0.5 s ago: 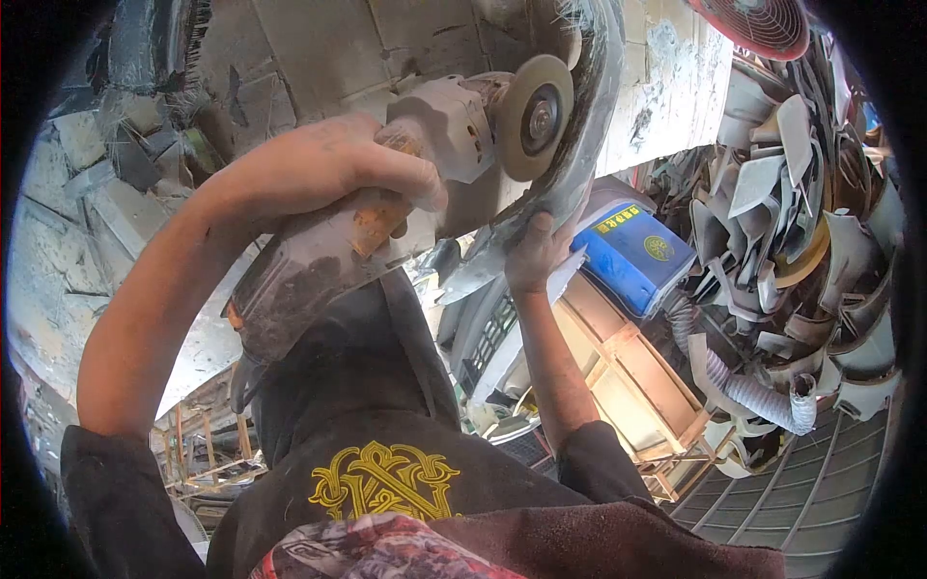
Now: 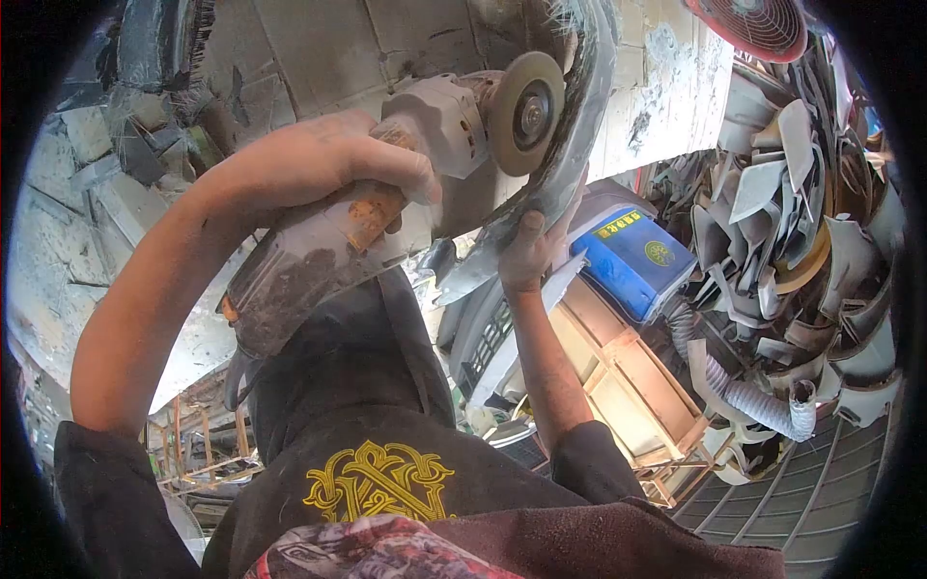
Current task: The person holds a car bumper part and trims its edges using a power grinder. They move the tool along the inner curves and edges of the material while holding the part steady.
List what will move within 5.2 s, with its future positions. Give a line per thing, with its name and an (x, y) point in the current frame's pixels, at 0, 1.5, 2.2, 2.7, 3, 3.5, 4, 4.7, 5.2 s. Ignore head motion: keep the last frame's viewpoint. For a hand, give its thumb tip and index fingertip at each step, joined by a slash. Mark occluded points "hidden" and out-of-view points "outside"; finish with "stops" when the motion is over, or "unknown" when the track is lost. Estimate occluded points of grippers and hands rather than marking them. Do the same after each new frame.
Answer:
left hand: (428, 200)/(409, 195) (424, 186)/(410, 183) (440, 181)/(427, 170) (446, 189)/(435, 176) (442, 164)/(434, 151) (459, 145)/(451, 145) (467, 158)/(453, 151) (449, 181)/(440, 155) (442, 191)/(435, 161)

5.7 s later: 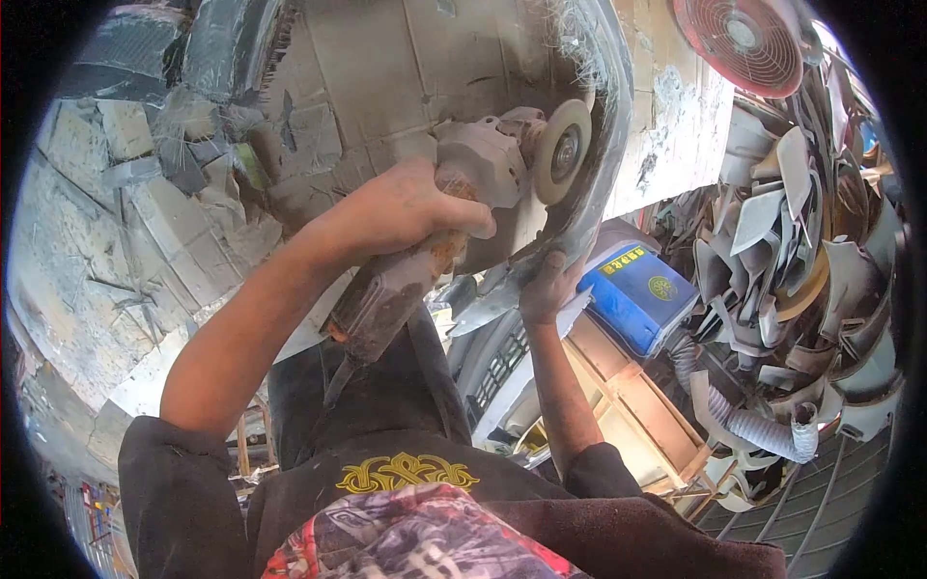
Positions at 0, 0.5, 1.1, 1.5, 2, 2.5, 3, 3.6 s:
left hand: (484, 234)/(470, 218) (489, 245)/(470, 225) (498, 226)/(478, 216) (509, 204)/(487, 201) (506, 192)/(487, 189) (509, 198)/(491, 189) (511, 194)/(494, 183) (505, 205)/(491, 187)

